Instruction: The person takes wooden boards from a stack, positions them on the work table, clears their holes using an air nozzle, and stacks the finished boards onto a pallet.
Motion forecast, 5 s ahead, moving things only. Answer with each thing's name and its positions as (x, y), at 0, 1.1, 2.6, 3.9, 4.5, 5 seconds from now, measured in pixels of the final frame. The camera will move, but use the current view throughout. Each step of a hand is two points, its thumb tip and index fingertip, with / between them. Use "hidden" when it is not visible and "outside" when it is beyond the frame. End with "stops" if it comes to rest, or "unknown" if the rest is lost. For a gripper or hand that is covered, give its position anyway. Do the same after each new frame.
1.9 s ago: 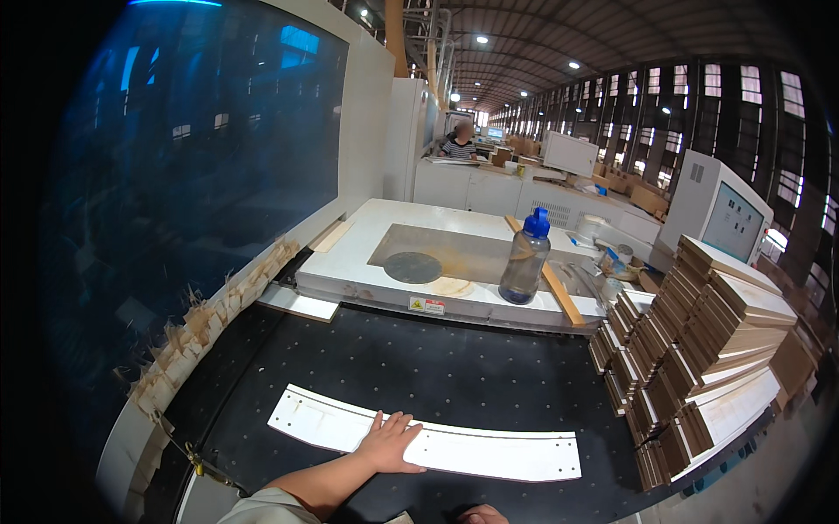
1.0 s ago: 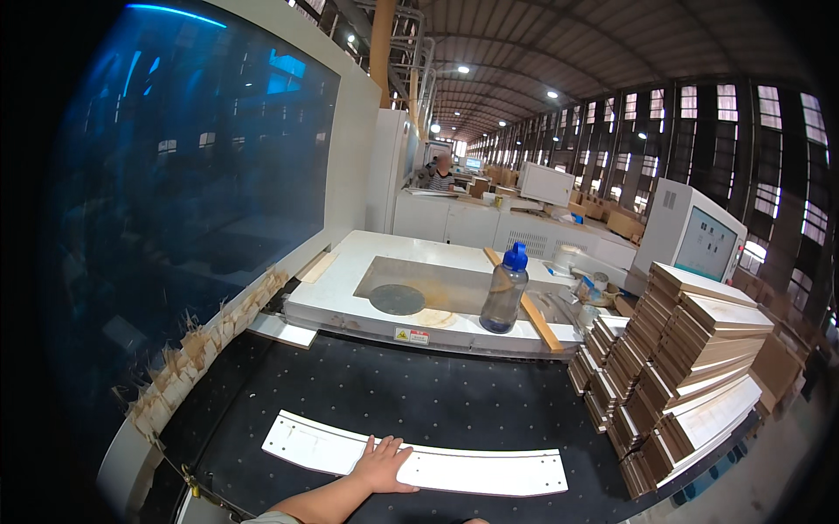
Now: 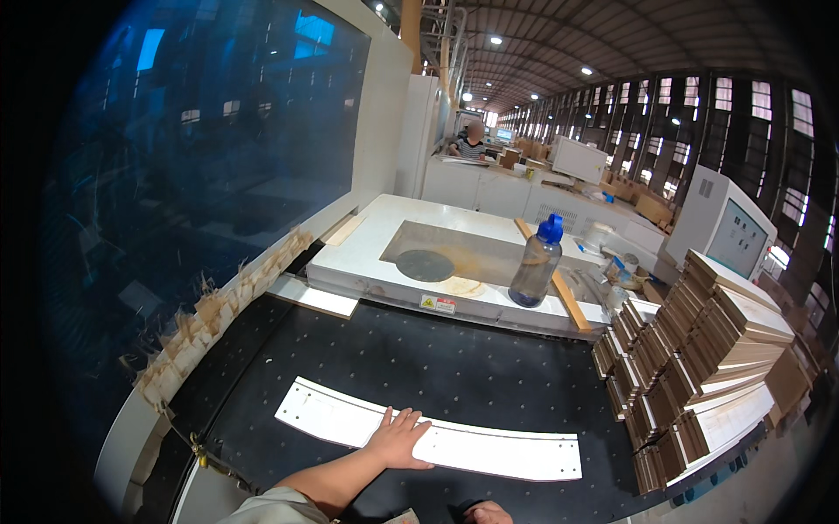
right hand: (468, 522)/(468, 520) (478, 516)/(469, 518) (481, 510)/(470, 517) (468, 511)/(460, 516) (475, 511)/(466, 515) (479, 514)/(470, 516)

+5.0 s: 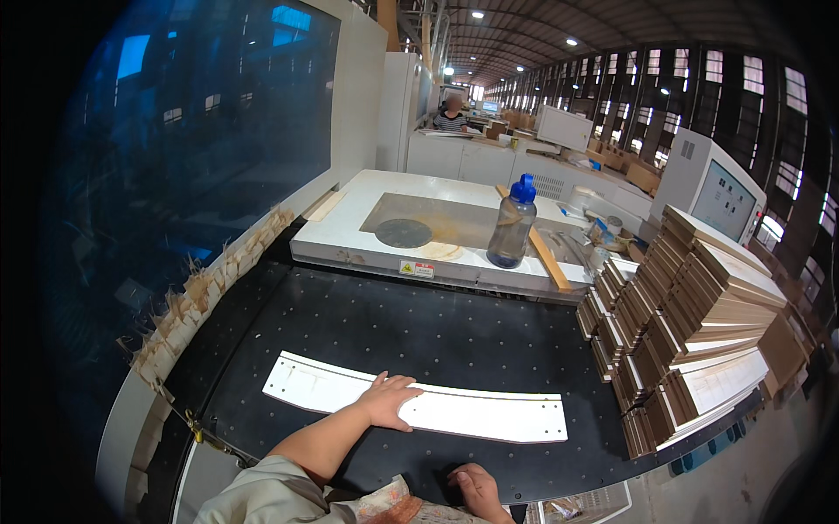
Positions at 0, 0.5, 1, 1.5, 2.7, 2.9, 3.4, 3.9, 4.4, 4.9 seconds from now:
white curved board with drilled holes: (418, 403) (422, 401) (428, 402) (422, 402) (417, 359) stops
brass air nozzle gun: (195, 427) (195, 427) (195, 427) (195, 427) (195, 427) (201, 422) (336, 416) (284, 396) (275, 383) (266, 380)
right hand: (462, 474)/(454, 477) (451, 469)/(448, 476) (445, 469)/(445, 478) (442, 465)/(446, 469) (444, 366)/(450, 345) (437, 373)/(446, 347) (432, 377)/(444, 340) stops

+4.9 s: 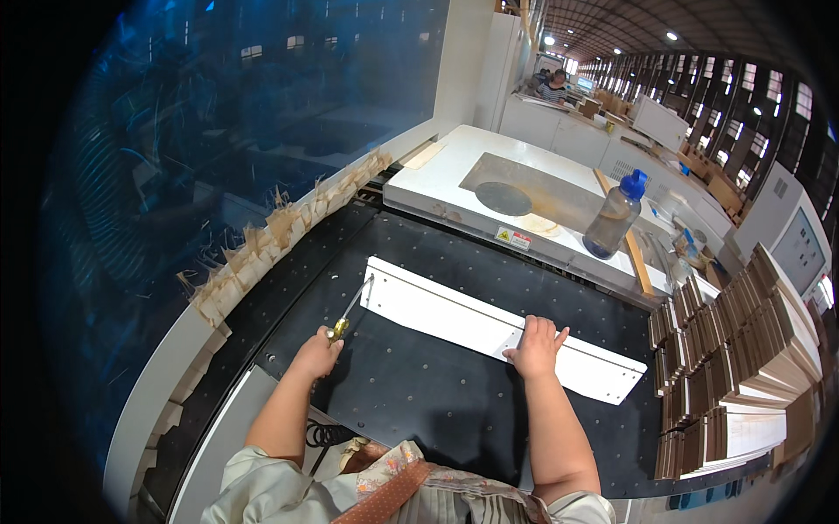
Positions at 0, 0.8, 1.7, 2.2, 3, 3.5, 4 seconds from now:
white curved board with drilled holes: (501, 334) (499, 332) (498, 333) (500, 333) (495, 343) (621, 171) (571, 338)
brass air nozzle gun: (340, 329) (342, 349) (331, 345) (337, 354) (418, 411) (429, 407) (423, 411)
left hand: (340, 343)/(328, 338) (342, 365)/(330, 360) (332, 360)/(316, 348) (338, 368)/(325, 361) (418, 424)/(408, 414) (428, 418)/(421, 407) (421, 420)/(411, 409)
right hand: (508, 354)/(530, 318) (508, 354)/(530, 317) (508, 355)/(531, 318) (510, 354)/(531, 318) (494, 349)/(500, 333) (572, 276)/(598, 257) (585, 350)/(604, 334)

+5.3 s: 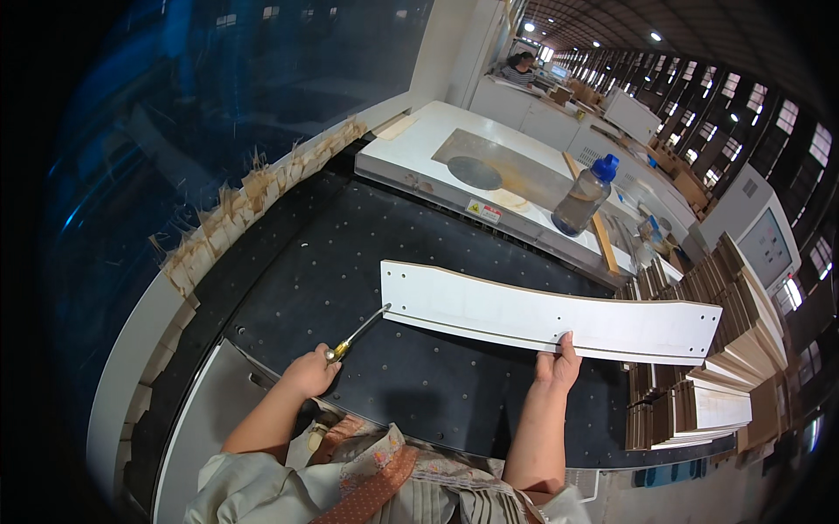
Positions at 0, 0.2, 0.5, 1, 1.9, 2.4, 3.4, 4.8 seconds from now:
white curved board with drilled holes: (548, 322) (549, 322) (549, 321) (551, 321) (551, 324) (557, 325) (641, 299) outside
brass air nozzle gun: (340, 351) (339, 352) (339, 332) (335, 332) (328, 334) (338, 368) (220, 342) (220, 342)
left hand: (338, 365)/(324, 357) (336, 367)/(324, 358) (339, 348)/(326, 341) (335, 347)/(321, 344) (329, 348)/(315, 345) (332, 383)/(322, 372) (287, 407)/(283, 398) (487, 448)/(504, 441)

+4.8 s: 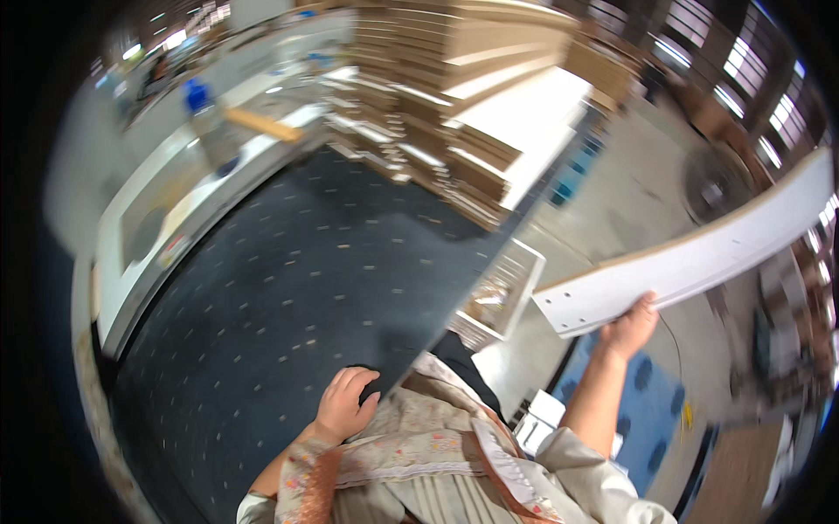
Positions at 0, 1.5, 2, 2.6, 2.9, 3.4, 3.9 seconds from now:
white curved board with drilled holes: (695, 258) (598, 336) (655, 145) (399, 57) (351, 105) (320, 137) (475, 98)
left hand: (376, 394)/(375, 375) (412, 375)/(415, 346) (404, 383)/(387, 351) (394, 382)/(387, 356) (376, 382)/(369, 361) (384, 390)/(375, 368) (375, 388)/(365, 364)
right hand: (651, 293)/(644, 281) (585, 345)/(567, 340) (527, 245)/(519, 236) (361, 243)/(377, 199) (335, 242)/(347, 206) (323, 268)/(331, 234) (435, 222)/(446, 197)

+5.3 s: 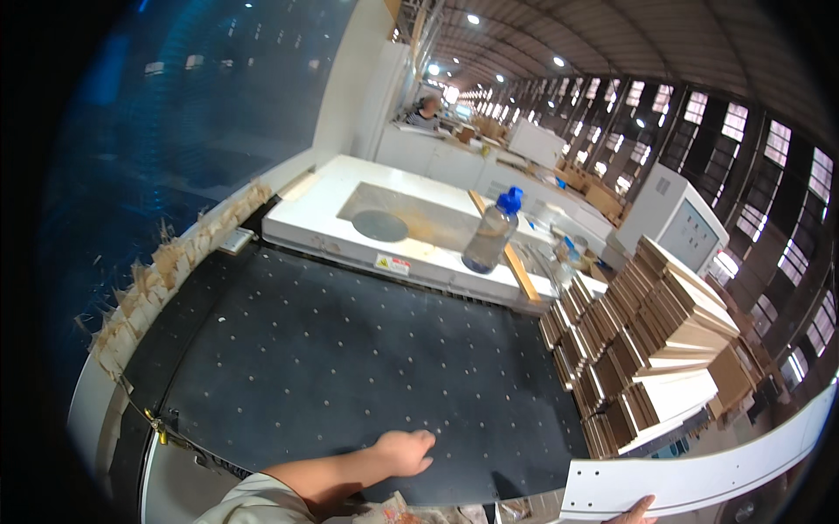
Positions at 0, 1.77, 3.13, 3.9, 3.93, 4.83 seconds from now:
white curved board with drilled holes: (734, 472) (712, 503) outside outside outside outside
left hand: (426, 463)/(426, 445) (440, 511)/(454, 502) (431, 517)/(433, 517) (377, 437)/(377, 432) (376, 435)/(375, 430) (363, 415)/(364, 409)
right hand: (649, 499)/(653, 492) outside outside outside outside outside

